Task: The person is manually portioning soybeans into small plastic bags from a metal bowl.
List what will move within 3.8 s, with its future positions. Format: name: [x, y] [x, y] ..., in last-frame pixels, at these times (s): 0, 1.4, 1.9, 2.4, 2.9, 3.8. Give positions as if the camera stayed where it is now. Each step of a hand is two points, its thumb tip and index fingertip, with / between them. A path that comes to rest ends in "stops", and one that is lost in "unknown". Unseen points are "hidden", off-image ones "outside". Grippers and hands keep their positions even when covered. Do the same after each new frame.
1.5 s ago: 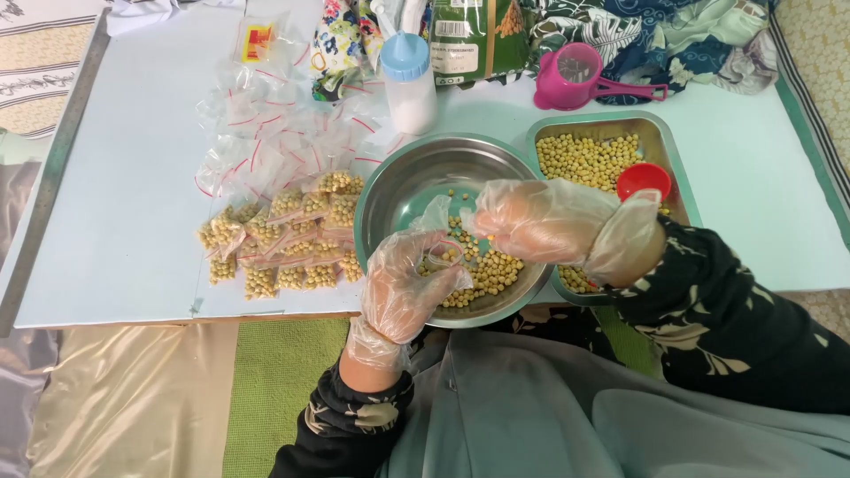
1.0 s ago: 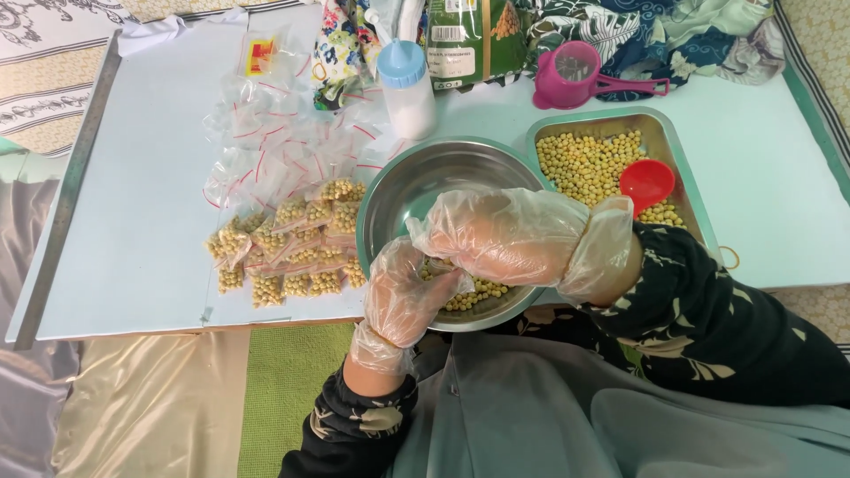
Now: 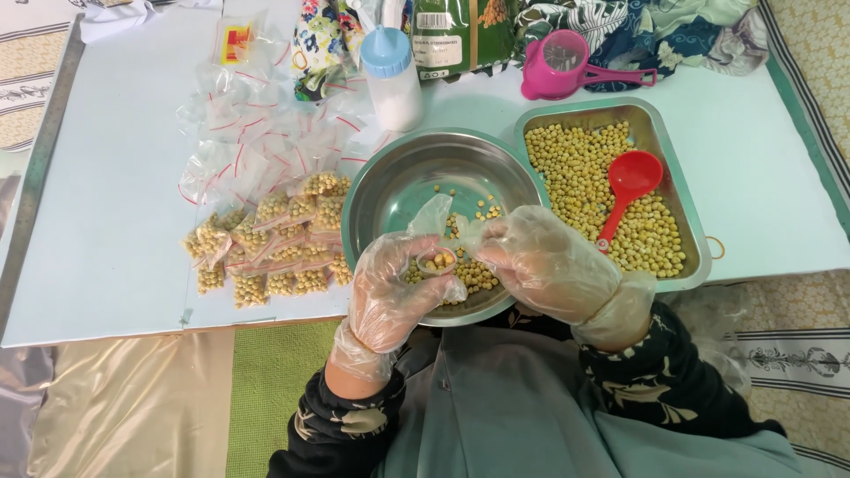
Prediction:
small clear zip bag of soybeans: [434, 263] [460, 258] [463, 274] [466, 262] [460, 256] [465, 265]
left hand: [454, 282]/[436, 239] [474, 277]/[457, 232] [482, 304]/[469, 253] [488, 292]/[469, 249] [464, 260]/[455, 224] [466, 247]/[474, 235]
right hand: [488, 265]/[481, 256] [465, 295]/[466, 247] [458, 302]/[473, 259] [466, 296]/[478, 256] [450, 280]/[463, 243] [488, 251]/[485, 230]

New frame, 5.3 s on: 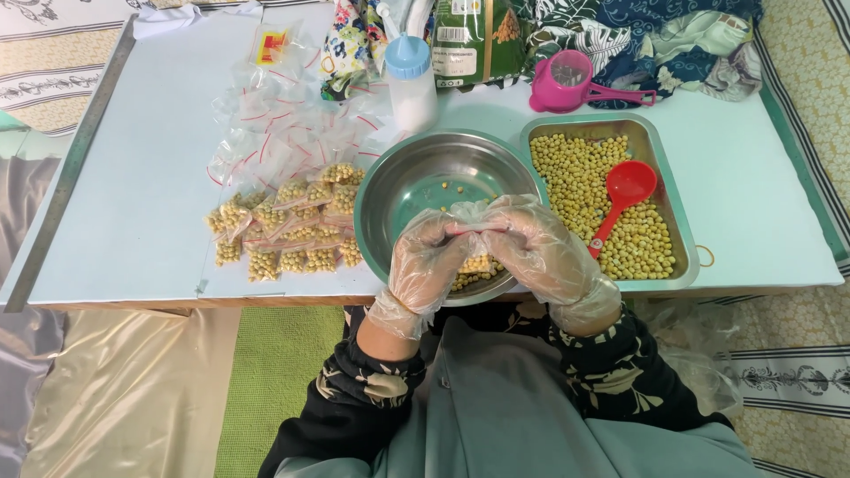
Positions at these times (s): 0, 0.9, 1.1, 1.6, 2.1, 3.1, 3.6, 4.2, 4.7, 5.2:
small clear zip bag of soybeans: [475, 251] [475, 267] [476, 268] [472, 267] [471, 269] [470, 276] [477, 285] [482, 279] [479, 276] [482, 299]
left hand: [473, 237]/[465, 234] [454, 262]/[455, 268] [451, 264]/[453, 270] [456, 265]/[460, 265] [467, 265]/[466, 261] [440, 263]/[434, 264] [441, 286]/[435, 275] [463, 304]/[451, 266] [471, 293]/[460, 260] [428, 312]/[439, 309]
right hand: [480, 236]/[483, 236] [493, 253]/[491, 243] [488, 261]/[489, 255] [485, 258]/[485, 254] [473, 258]/[469, 259] [472, 267]/[474, 267] [475, 282]/[470, 271] [485, 275]/[480, 266] [480, 276]/[482, 266] [490, 311]/[486, 297]

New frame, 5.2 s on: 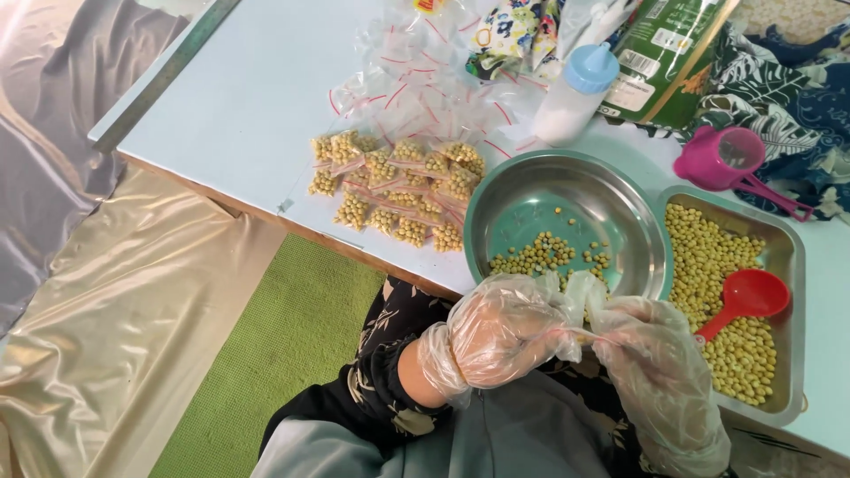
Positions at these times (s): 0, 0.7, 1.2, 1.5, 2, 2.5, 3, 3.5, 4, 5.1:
small clear zip bag of soybeans: [580, 333] [479, 207] [475, 164] [468, 164] [477, 162] stops
left hand: [562, 336]/[572, 338] [454, 190]/[455, 186] [452, 146]/[450, 140] [435, 164]/[443, 157] [526, 285]/[530, 255] [558, 301]/[550, 268] [566, 305]/[560, 270] [688, 414]/[731, 374] [726, 395]/[774, 354] [606, 352]/[620, 329]
right hand: [597, 353]/[601, 339] [508, 191]/[503, 189] [492, 153]/[489, 144] [484, 188]/[490, 181] [576, 307]/[577, 277] [577, 314]/[582, 291] [621, 314]/[626, 270] [771, 376]/[794, 342] [745, 389]/[763, 364] [660, 350]/[661, 333]

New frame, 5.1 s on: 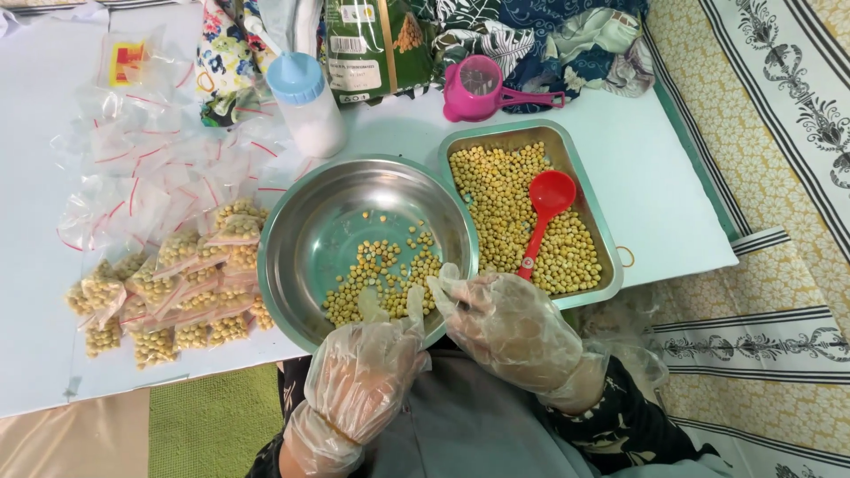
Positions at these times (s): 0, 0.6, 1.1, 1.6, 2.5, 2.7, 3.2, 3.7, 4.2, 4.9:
small clear zip bag with red seal: hidden hidden hidden hidden [254, 187] [250, 190] [278, 243] [369, 293] [404, 288] [398, 293]
left hand: [419, 353]/[417, 328] [391, 390]/[383, 344] [359, 408]/[358, 353] [259, 365]/[245, 314] [209, 307]/[177, 267] [215, 314]/[187, 268] [330, 371]/[325, 316] [365, 327]/[373, 307] [403, 310]/[382, 320] [420, 320]/[393, 309]
right hand: [456, 328]/[448, 313] [443, 341]/[424, 318] [413, 359]/[390, 338] [347, 282]/[324, 265] [294, 156]/[278, 155] [272, 185]/[273, 194] [324, 260]/[288, 241] [405, 319]/[396, 332] [406, 353]/[431, 262] [390, 340]/[409, 263]

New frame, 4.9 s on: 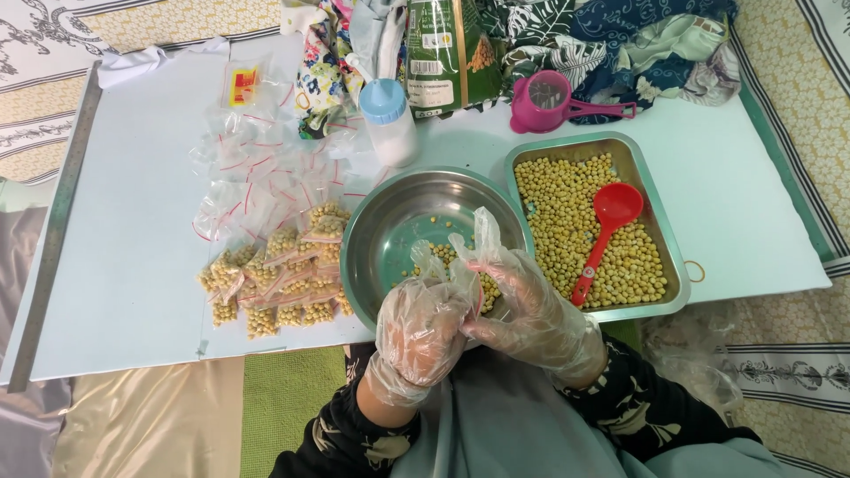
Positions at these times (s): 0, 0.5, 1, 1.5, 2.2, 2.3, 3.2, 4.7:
small clear zip bag with red seal: [470, 287] [487, 288] [481, 301] [475, 299] [466, 287] [465, 287] [465, 280] [400, 287]
left hand: [491, 313]/[465, 302] [468, 324]/[449, 260] [462, 289]/[458, 277] [474, 330]/[465, 264] [472, 301]/[458, 258] [475, 300]/[460, 262] [444, 291]/[449, 285] [434, 300]/[406, 253]
right hand: [461, 331]/[481, 259] [481, 338]/[508, 256] [479, 353]/[513, 265] [474, 339]/[479, 276] [457, 314]/[477, 268] [462, 304]/[479, 268] [492, 288]/[500, 269] [522, 290]/[526, 266]

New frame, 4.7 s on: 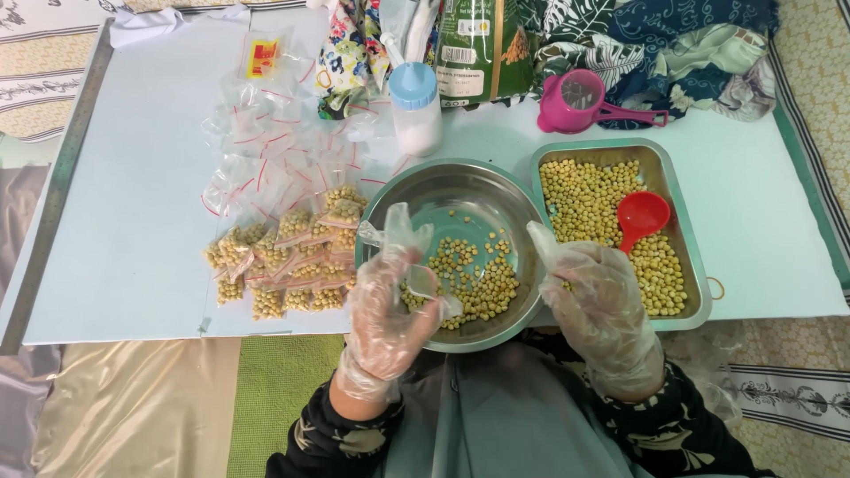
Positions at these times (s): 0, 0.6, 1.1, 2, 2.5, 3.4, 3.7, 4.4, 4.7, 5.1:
small clear zip bag with red seal: [421, 281] [396, 293] [392, 289] [404, 288] [405, 292] [416, 300] [418, 297] [429, 301] [422, 291] [424, 291]
left hand: [454, 298]/[431, 246] [422, 314]/[389, 265] [424, 312]/[386, 261] [434, 314]/[397, 261] [430, 325]/[401, 267] [435, 319]/[414, 269] [434, 314]/[410, 267] [441, 316]/[432, 277] [440, 311]/[426, 264] [446, 312]/[427, 262]
right hand: [544, 295]/[552, 270] [481, 328]/[462, 317] [447, 331]/[440, 317] [477, 284]/[450, 254] [469, 315]/[453, 292] [449, 337]/[449, 303] [475, 323]/[465, 304] [454, 291]/[420, 277] [488, 317]/[477, 281] [478, 328]/[474, 297]

